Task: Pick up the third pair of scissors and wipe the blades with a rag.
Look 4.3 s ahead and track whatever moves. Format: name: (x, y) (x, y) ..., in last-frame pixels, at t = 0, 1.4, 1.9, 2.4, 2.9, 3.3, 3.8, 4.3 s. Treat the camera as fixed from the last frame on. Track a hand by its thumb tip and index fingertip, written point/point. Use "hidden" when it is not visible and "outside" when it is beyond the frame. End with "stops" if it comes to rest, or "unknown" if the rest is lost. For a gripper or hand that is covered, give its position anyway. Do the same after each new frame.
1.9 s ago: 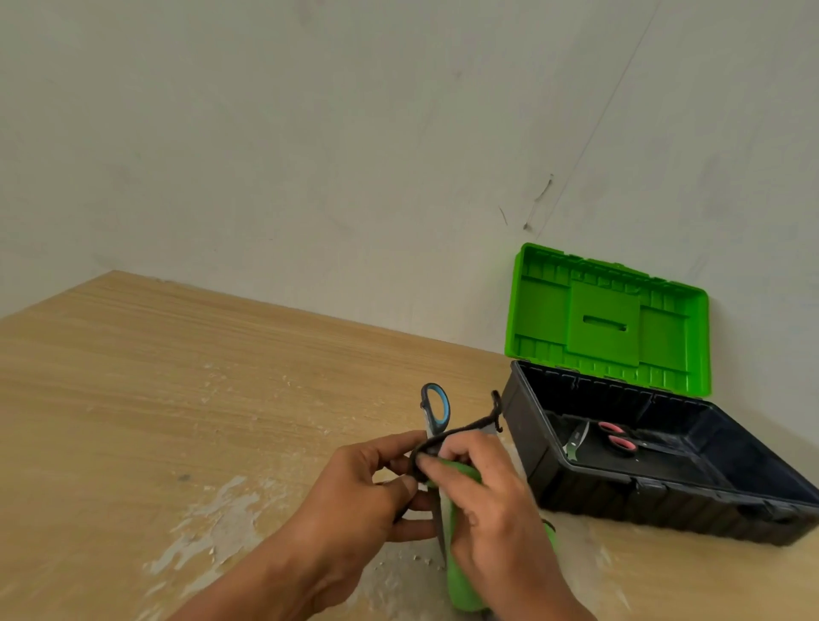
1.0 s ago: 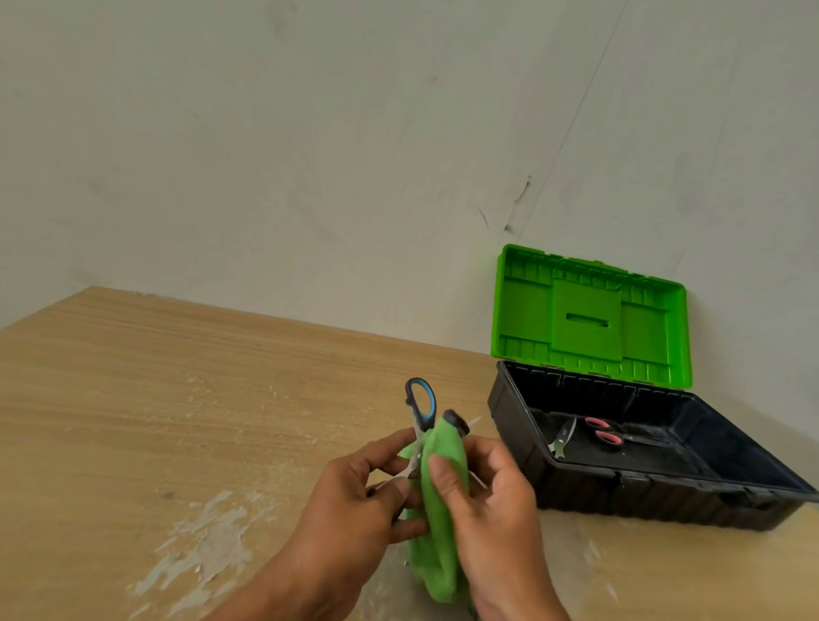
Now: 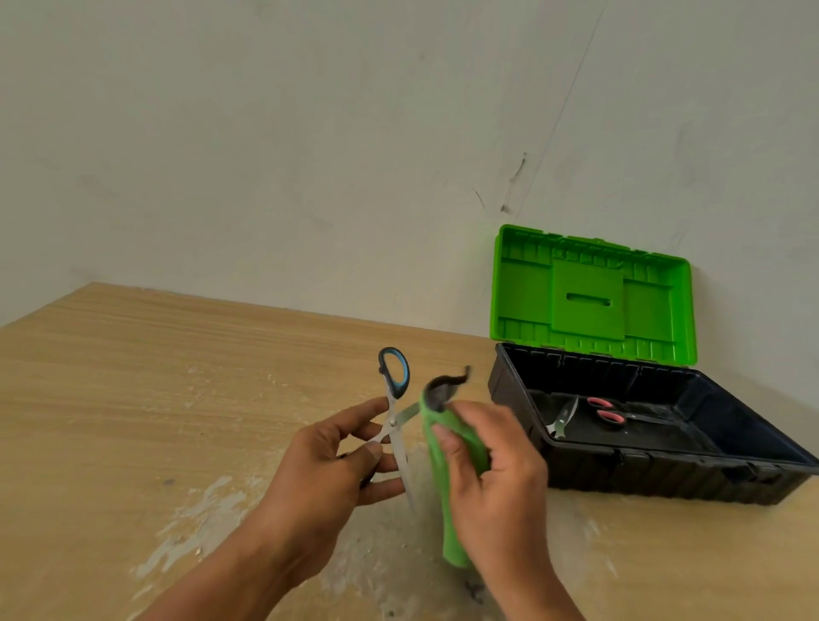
blue and black handled scissors: (393, 423) (399, 417) (405, 436) (404, 437) (391, 422) (399, 428) (370, 415) (305, 370)
green rag with black trim: (447, 471) (428, 513) (429, 508) (438, 501) (479, 489) (433, 531) (428, 550) (522, 455)
left hand: (381, 447)/(398, 402) (389, 455)/(401, 411) (394, 465)/(419, 428) (391, 465)/(415, 430) (379, 443)/(395, 405) (386, 448)/(402, 414) (357, 437)/(372, 402) (296, 399)/(302, 361)
right hand: (444, 426)/(446, 401) (415, 454)/(404, 424) (422, 434)/(409, 422) (432, 429)/(420, 419) (483, 433)/(480, 419) (432, 468)/(398, 452) (432, 504)/(385, 494) (540, 392)/(561, 380)

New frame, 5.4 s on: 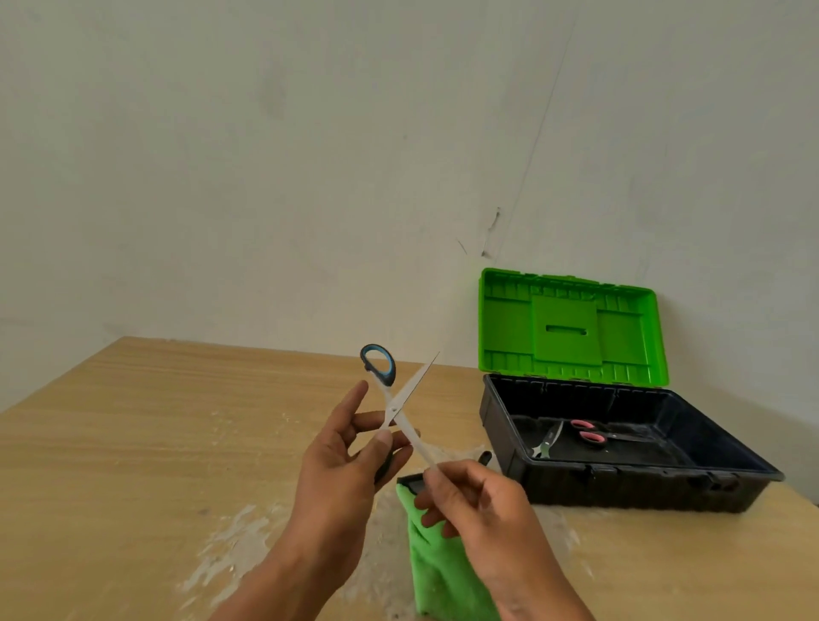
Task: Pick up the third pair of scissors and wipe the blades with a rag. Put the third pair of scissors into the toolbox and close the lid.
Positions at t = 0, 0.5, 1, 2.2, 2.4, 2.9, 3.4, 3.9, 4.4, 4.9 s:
blue and black handled scissors: (393, 410) (422, 420) (470, 441) (524, 414) (566, 392) (622, 350) (632, 450) (630, 461) (648, 457) (648, 457)
left hand: (386, 434)/(369, 383) (372, 398)/(372, 383) (423, 464)/(429, 462) (514, 434)/(502, 432) (556, 413)/(542, 409) (628, 382)/(608, 371) (554, 426)/(552, 397) (553, 418)/(549, 393) (540, 419)/(540, 400) (544, 405)/(541, 379)
right hand: (428, 472)/(421, 480) (492, 435)/(482, 454) (521, 404)/(504, 414) (538, 410)/(537, 407) (566, 370)/(568, 373) (610, 328)/(614, 325) (655, 446)/(635, 446) (645, 453)/(633, 446) (574, 287)/(577, 265) (576, 293)/(573, 265)

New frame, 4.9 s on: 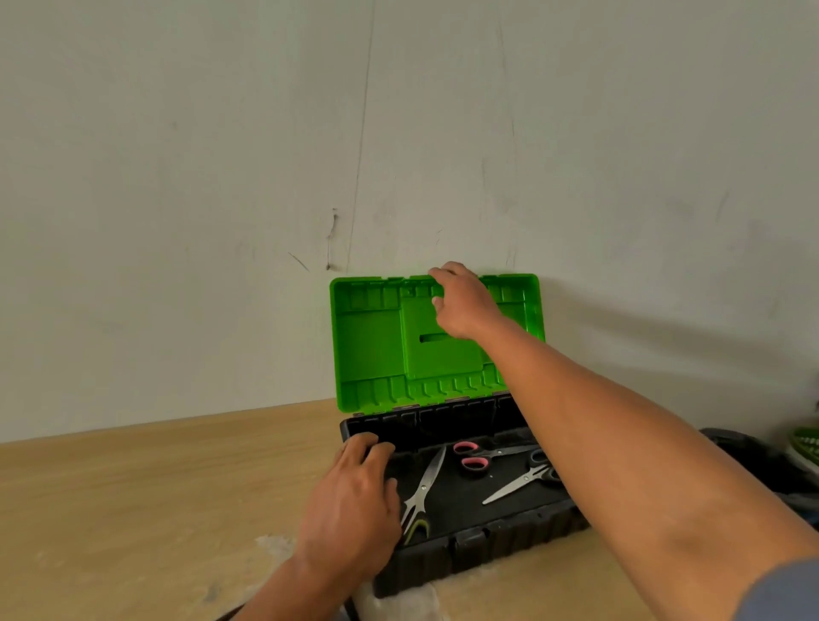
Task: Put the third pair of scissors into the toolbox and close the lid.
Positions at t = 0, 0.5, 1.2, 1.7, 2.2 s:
green toolbox lid: (438, 341) (495, 374) (500, 430) (501, 452) (502, 453)
left hand: (398, 467)/(397, 427) (408, 396)/(394, 344) (431, 500)/(414, 439) (422, 544)/(414, 493) (430, 562)/(417, 498)
right hand: (439, 301)/(434, 267) (519, 367)/(520, 356) (633, 423)/(640, 401) (630, 467)/(641, 443) (611, 499)/(642, 440)

